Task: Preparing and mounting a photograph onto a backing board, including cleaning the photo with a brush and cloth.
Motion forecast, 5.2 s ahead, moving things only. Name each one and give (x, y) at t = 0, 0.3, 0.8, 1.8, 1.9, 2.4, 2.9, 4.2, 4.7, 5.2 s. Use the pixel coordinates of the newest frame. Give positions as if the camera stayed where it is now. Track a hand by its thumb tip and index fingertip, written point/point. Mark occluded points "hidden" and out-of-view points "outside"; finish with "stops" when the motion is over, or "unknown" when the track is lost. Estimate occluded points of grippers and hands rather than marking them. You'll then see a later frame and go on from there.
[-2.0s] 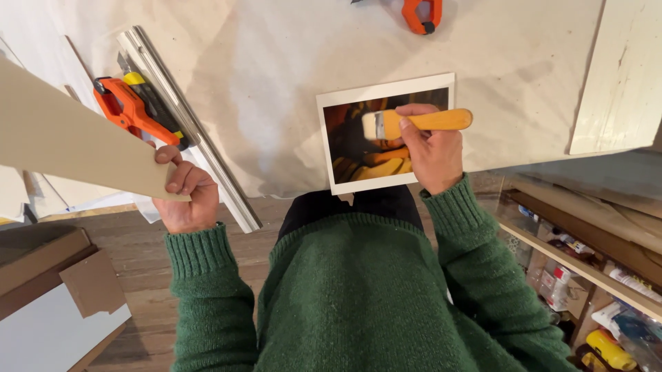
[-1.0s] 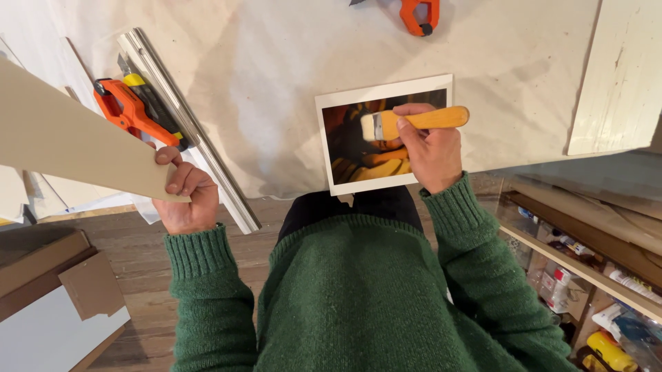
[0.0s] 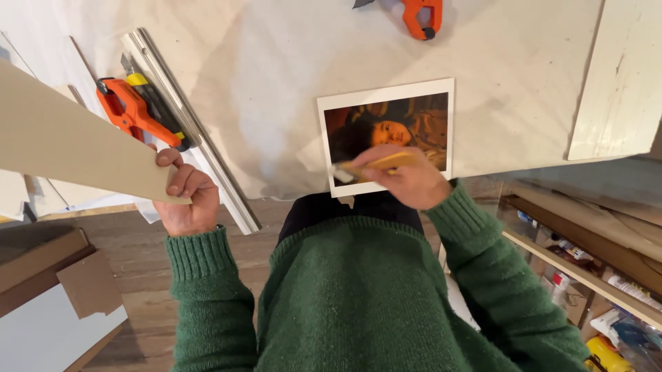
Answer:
yellow-handled flat brush: (374, 165) (408, 126) (454, 123) (396, 198) (509, 198) (601, 228) (470, 193) (526, 106) (520, 101) (514, 97)
beige paper sheet: (62, 136) (64, 131) (66, 130) (105, 89) (109, 88) (209, 80) (368, 166) (383, 129) stops
gray cloth: (364, 3) (364, 3) (364, 3) (364, 3) (364, 3) (364, 3) (364, 3) (364, 3) outside outside
left hand: (156, 161)/(152, 147) (158, 157)/(158, 144) (159, 157)/(163, 150) (173, 155)/(176, 141) (172, 152)/(177, 139) (210, 151)/(213, 155) (294, 183)/(298, 175) (292, 157)/(279, 148) (286, 150)/(276, 144) (296, 101)/(288, 95)
right hand: (383, 160)/(384, 162) (402, 122)/(402, 112) (439, 129)/(443, 119) (403, 206)/(404, 195) (482, 196)/(485, 188) (607, 232)/(596, 223) (450, 190)/(444, 186) (507, 106)/(525, 94) unknown

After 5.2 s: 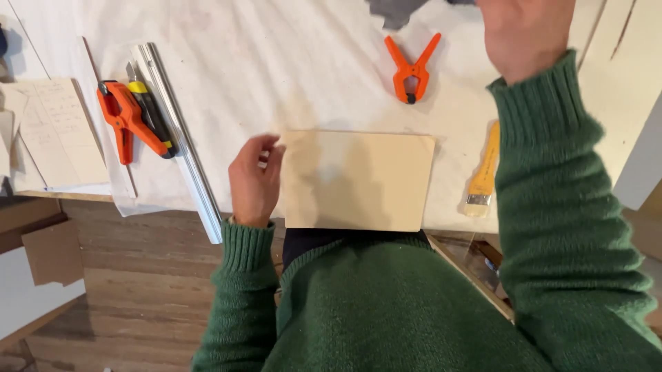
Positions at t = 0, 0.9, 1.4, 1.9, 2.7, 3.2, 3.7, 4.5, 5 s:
gray cloth: (401, 8) (296, 211) (281, 239) (285, 244) (379, 220) (403, 193) (355, 140) (373, 139) (360, 153)
left hand: (280, 147)/(274, 140) (268, 261)/(250, 244) (249, 269)/(249, 222) (258, 267)/(253, 216) (338, 229)/(329, 213) (314, 194)/(328, 183) (314, 192)/(333, 176) stops
right hand: outside/(486, 13) (303, 272)/(327, 268) (291, 274)/(311, 232) (288, 286)/(300, 253) (398, 215)/(403, 204) (403, 192)/(420, 181) (355, 155)/(363, 136) (370, 156)/(378, 142) (375, 160)/(384, 152)

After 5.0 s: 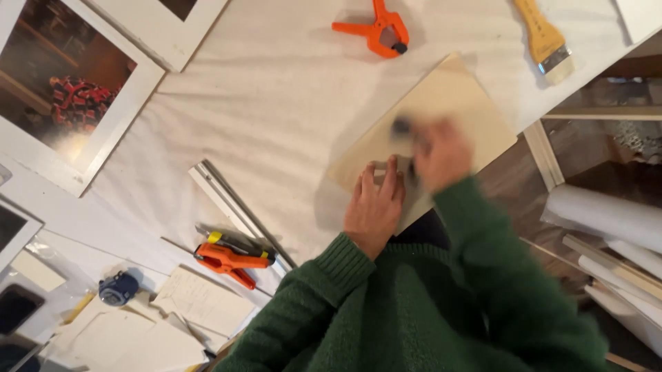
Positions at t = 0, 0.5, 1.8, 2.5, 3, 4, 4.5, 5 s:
gray cloth: (404, 132) (432, 83) (454, 71) (420, 102) (420, 103) (500, 104) (448, 167) (480, 155)
left hand: (395, 197)/(397, 171) (397, 196)/(401, 172) (402, 190)/(404, 166) (402, 195)/(407, 167) (406, 196)/(411, 167) (413, 213)/(421, 172) (411, 213)/(420, 175) (415, 207)/(426, 170)
right hand: (423, 127)/(426, 115) (434, 111)/(440, 97) (452, 99)/(455, 85) (431, 127)/(424, 109) (444, 102)/(436, 88) (489, 131)/(485, 114) (458, 179)/(454, 160) (497, 171)/(500, 154)

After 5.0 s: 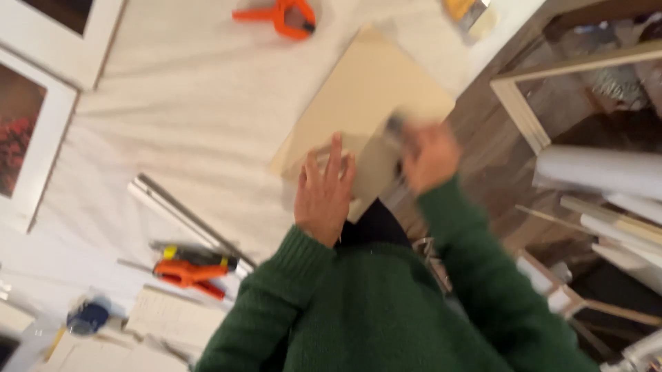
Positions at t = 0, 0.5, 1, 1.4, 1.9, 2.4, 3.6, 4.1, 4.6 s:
gray cloth: (398, 130) (397, 139) (437, 81) (398, 83) (376, 111) (366, 94) (323, 97) (378, 29) (353, 47)
left hand: (349, 191)/(348, 153) (348, 193)/(348, 154) (343, 181)/(348, 153) (345, 182)/(344, 146) (343, 178)/(345, 149) (344, 185)/(343, 147) (343, 168)/(346, 143) (358, 162)/(355, 142) (413, 89)/(367, 91)
right hand: (418, 144)/(415, 126) (417, 145)/(412, 130) (426, 107)/(425, 93) (398, 114)/(399, 98) (383, 125)/(384, 108) (375, 119)/(374, 102) (343, 110)/(331, 89) (386, 36)/(385, 16) (367, 43)/(345, 40)

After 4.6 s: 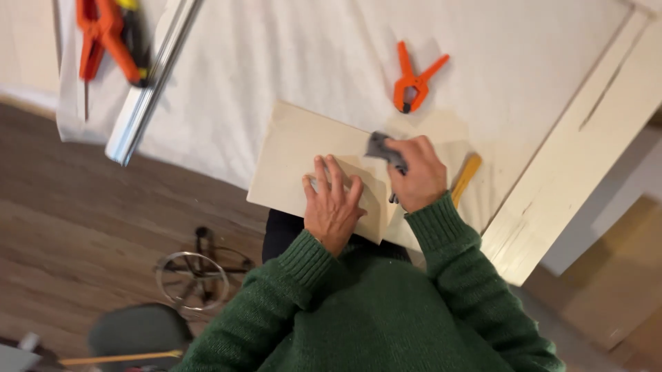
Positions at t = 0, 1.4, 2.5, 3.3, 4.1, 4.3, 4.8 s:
gray cloth: (385, 153) (282, 106) (389, 136) (379, 149) (318, 148) (245, 112) (229, 143)
left hand: (364, 213)/(352, 175) (346, 181)/(337, 150) (344, 179)/(340, 146) (349, 188)/(344, 160) (359, 194)/(352, 173) (360, 201)/(352, 176) (361, 209)/(358, 182)
right hand: (390, 163)/(389, 144) (299, 111)/(278, 103) (400, 148)/(382, 136) (386, 156)/(368, 147) (323, 144)/(303, 141) (264, 116)/(245, 113) (248, 141)/(231, 146)

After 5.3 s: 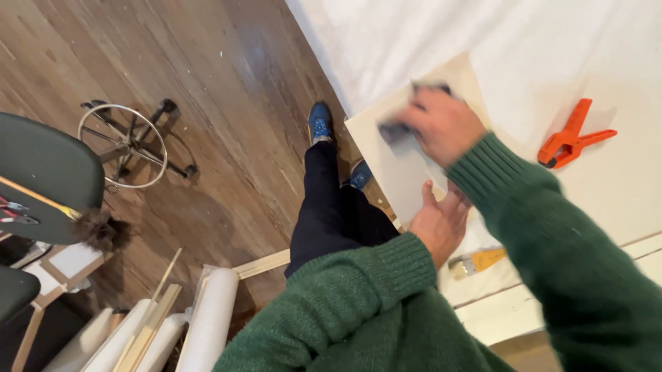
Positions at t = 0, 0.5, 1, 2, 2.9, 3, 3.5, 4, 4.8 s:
gray cloth: (403, 122) (412, 159) (386, 132) (396, 176) (474, 196) (462, 192) (435, 119) (455, 102) (386, 105)
left hand: (452, 227)/(459, 200) (462, 225)/(469, 199) (465, 227)/(466, 211) (472, 225)/(479, 205) (403, 114)/(441, 92) (394, 102)/(439, 82) (383, 115)/(432, 85) (390, 106)/(442, 76) (381, 109)/(430, 79)
right hand: (420, 131)/(404, 125) (421, 158)/(401, 151) (395, 131)/(379, 127) (411, 170)/(394, 166) (478, 193)/(494, 181) (464, 188)/(480, 177) (426, 130)/(448, 123) (452, 123)/(470, 120) (385, 135)/(398, 127)

